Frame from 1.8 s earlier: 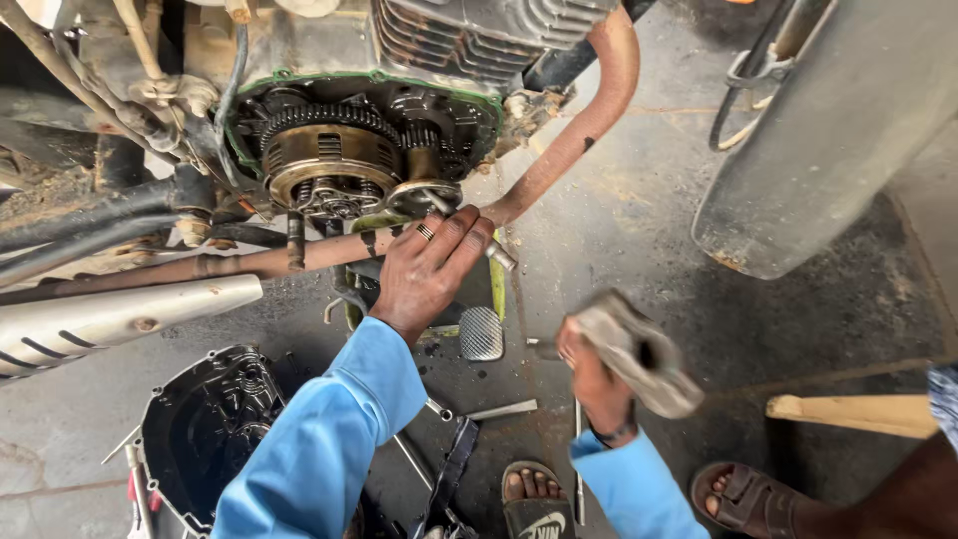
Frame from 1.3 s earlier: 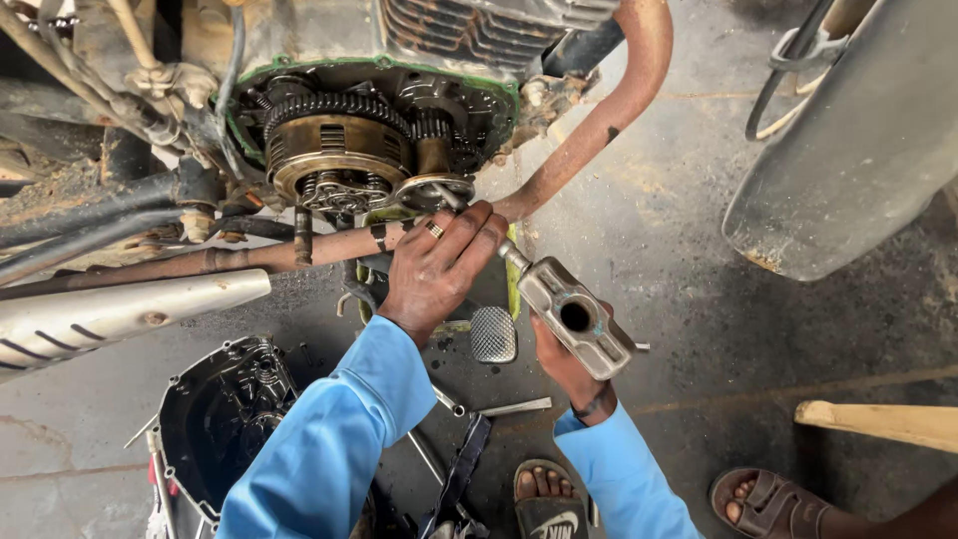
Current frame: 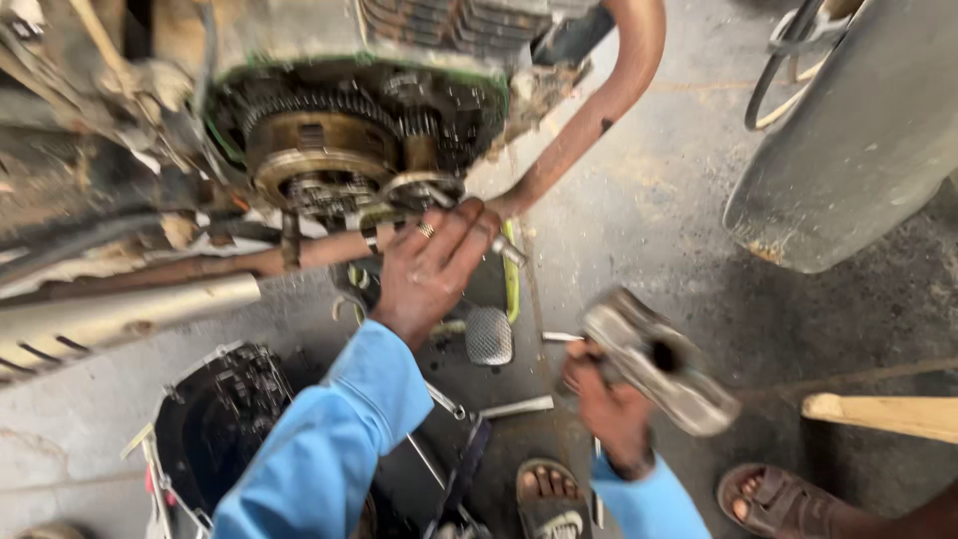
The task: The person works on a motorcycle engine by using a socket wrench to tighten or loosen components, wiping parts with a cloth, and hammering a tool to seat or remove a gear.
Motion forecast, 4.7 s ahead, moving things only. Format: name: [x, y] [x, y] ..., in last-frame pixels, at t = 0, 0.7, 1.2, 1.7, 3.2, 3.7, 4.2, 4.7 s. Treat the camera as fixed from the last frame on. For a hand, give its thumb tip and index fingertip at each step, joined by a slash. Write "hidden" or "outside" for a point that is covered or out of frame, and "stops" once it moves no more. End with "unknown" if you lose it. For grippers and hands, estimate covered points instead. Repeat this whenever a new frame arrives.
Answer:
steel sledge hammer: [648, 367] [637, 400] [612, 361] [617, 359] [656, 386] [608, 359] [577, 345] [587, 334]
right hand: [574, 352]/[586, 345] [549, 344]/[549, 334] [562, 351]/[568, 351] [552, 347]/[559, 337] [621, 406]/[612, 385] [561, 369]/[552, 375] [548, 361]/[538, 340] [570, 348]/[549, 336]

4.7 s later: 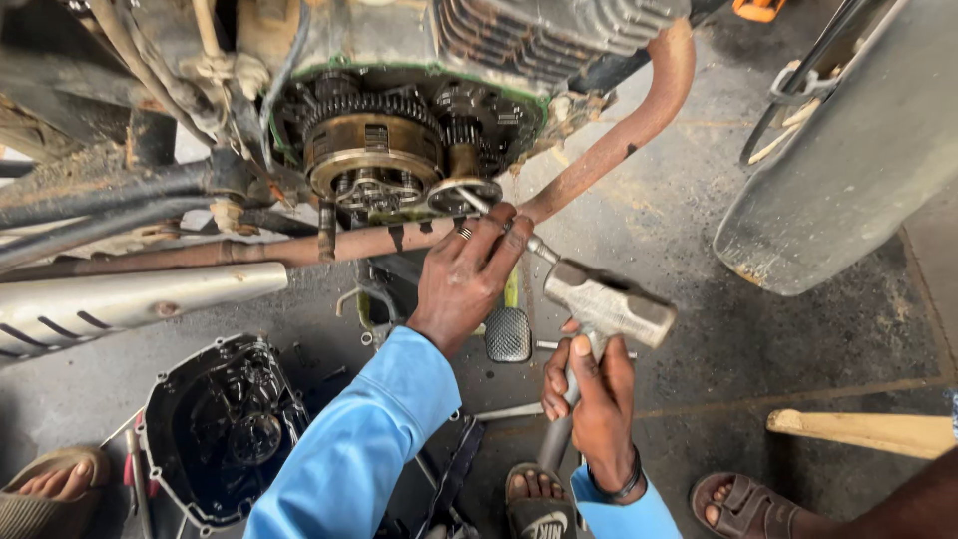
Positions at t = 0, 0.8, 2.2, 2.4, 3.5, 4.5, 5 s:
steel sledge hammer: [596, 329] [596, 341] [624, 413] [621, 418] [626, 440] stops
steel punch: [506, 225] [503, 241] [479, 248] [476, 243] [474, 235] [477, 243] [481, 240]
left hand: [495, 251]/[525, 216] [499, 255]/[513, 235] [477, 278]/[494, 249] [477, 273]/[494, 243] [476, 267]/[490, 234] [431, 285]/[427, 279] [424, 294]/[422, 281]
right hand: [583, 340]/[562, 331] [586, 354]/[564, 337] [616, 425]/[633, 411] [615, 433]/[635, 417] [472, 280]/[492, 280] [487, 244]/[461, 242] [500, 246]/[467, 238]

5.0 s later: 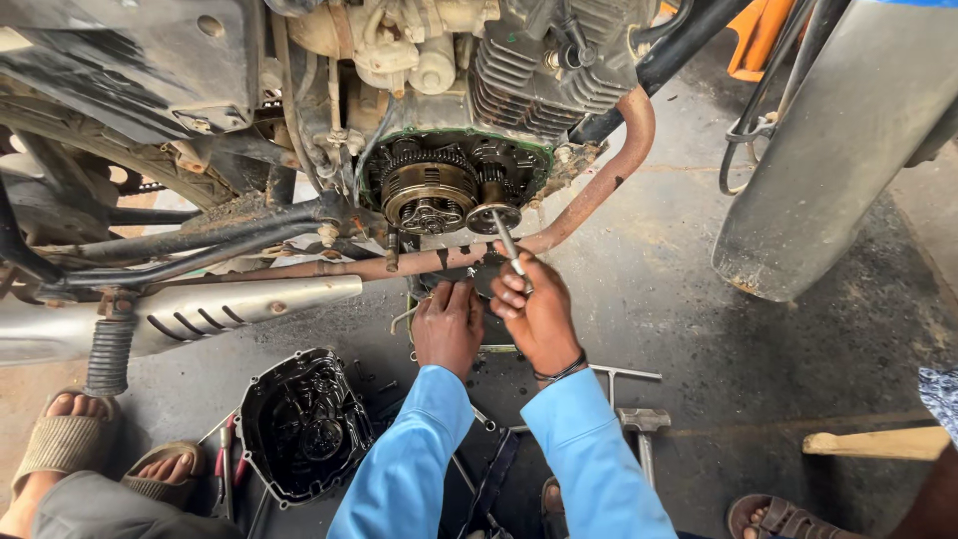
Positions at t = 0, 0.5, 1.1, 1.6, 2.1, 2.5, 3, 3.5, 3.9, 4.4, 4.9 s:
steel punch: [512, 252] [514, 253] [509, 251] [505, 255] [511, 259] [515, 281] [512, 275] [517, 266] [515, 254] [505, 260] [514, 257]
left hand: [470, 296]/[469, 286] [469, 301]/[469, 287] [473, 303]/[473, 286] [471, 306]/[469, 291] [476, 310]/[471, 295] [477, 311]/[470, 293] [469, 320]/[466, 298] [474, 314]/[469, 298] [473, 304]/[470, 285] stops
right hand: [526, 255]/[502, 250] [513, 261]/[511, 248] [516, 251]/[500, 251] [507, 264]/[511, 242] [515, 268]/[513, 251] [521, 289]/[526, 263] [514, 280]/[509, 267] [521, 272]/[519, 248] [524, 265]/[511, 248] [511, 274]/[509, 248] [516, 263]/[503, 249]

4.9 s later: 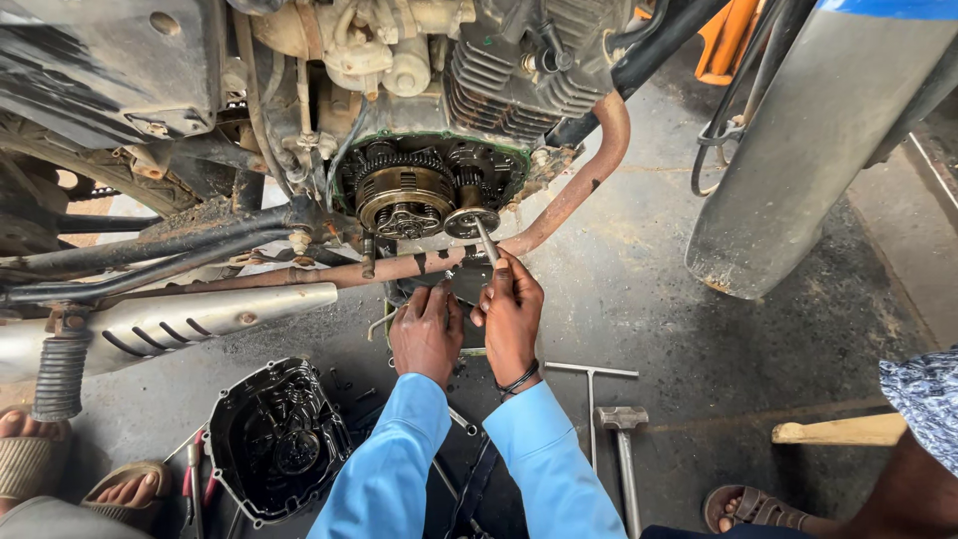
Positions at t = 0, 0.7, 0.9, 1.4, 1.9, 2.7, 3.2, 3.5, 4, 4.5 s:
steel punch: [494, 256] [485, 257] [482, 257] [484, 258] [491, 261] [486, 257] [485, 257] [535, 293] [567, 428] hidden
right hand: [496, 262]/[483, 248] [490, 265]/[480, 253] [488, 267]/[480, 250] [488, 261]/[486, 243] [495, 264]/[484, 249] [496, 263]/[477, 252] [494, 263]/[475, 252] [538, 300]/[524, 282] [563, 428]/[572, 414] [525, 277]/[526, 259]

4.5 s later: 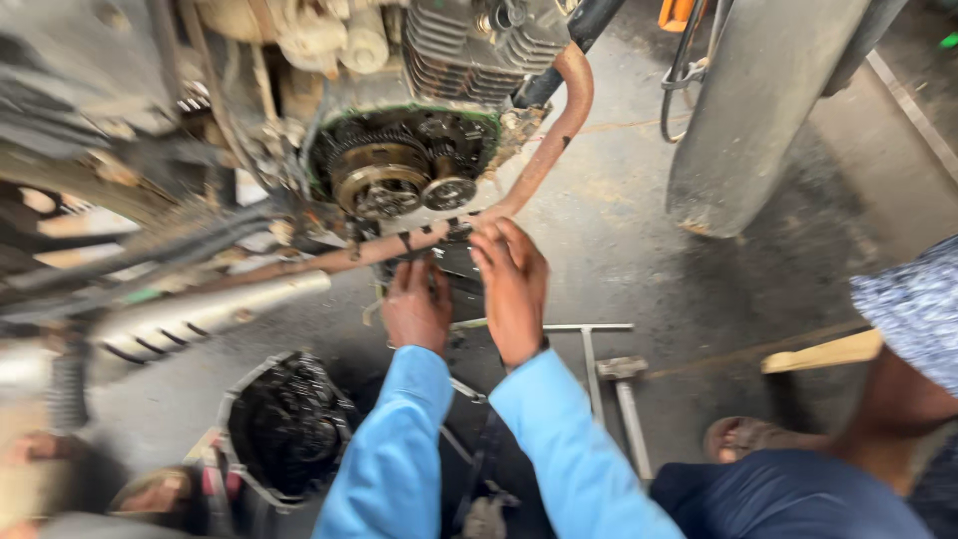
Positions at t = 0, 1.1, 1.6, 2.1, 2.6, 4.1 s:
round metal oil filter rotor: [448, 189] [446, 197] [461, 214] [451, 357] [295, 426] hidden
dirty white cloth: [485, 518] [485, 518] [485, 518] [485, 518] [485, 518] [480, 386]
left hand: [434, 268]/[431, 254] [427, 270]/[425, 264] [422, 267]/[418, 257] [360, 311]/[338, 288] [283, 428]/[263, 342] [483, 399]/[475, 380]
right hand: [497, 247]/[497, 230] [459, 179]/[448, 196] [461, 207]/[461, 214] [424, 385]/[454, 335] [290, 457]/[306, 404] [488, 422]/[466, 396]

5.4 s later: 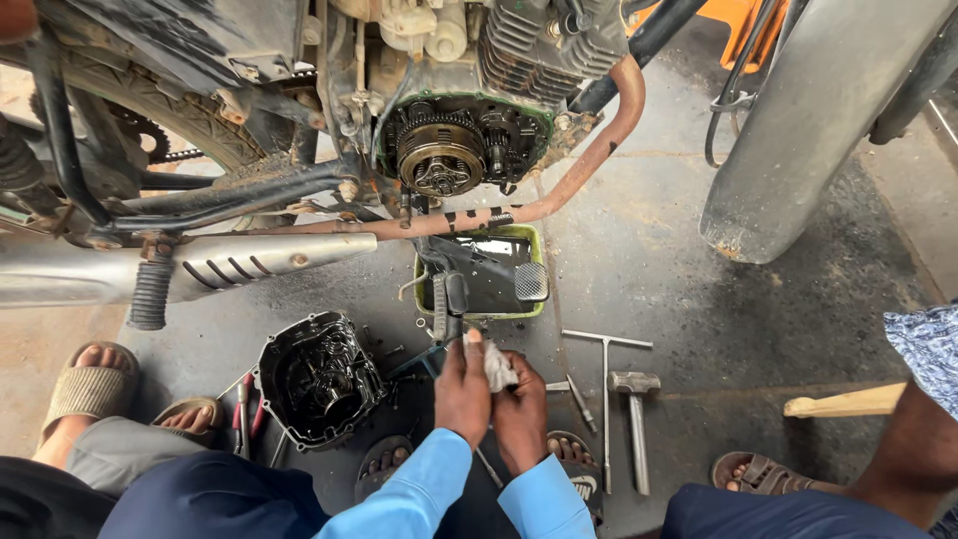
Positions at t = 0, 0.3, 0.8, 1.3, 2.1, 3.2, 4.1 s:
dirty white cloth: [495, 365] [491, 362] [486, 387] [451, 448] hidden [431, 466] [431, 466]
T-handle socket wrench: [606, 406] [606, 406] [606, 406] [611, 401] [612, 386] [484, 317] [474, 308]
left hand: [474, 338]/[457, 335] [476, 347]/[466, 333] [455, 380]/[454, 384] [472, 438]/[446, 432] [538, 390]/[527, 364] [463, 264]/[440, 219] [476, 262]/[466, 224]
right hand: [485, 382]/[482, 358] [481, 379]/[485, 349] [475, 382]/[479, 382] [610, 415]/[616, 429] [599, 403]/[612, 408] [551, 358]/[513, 310] [491, 373]/[482, 340]

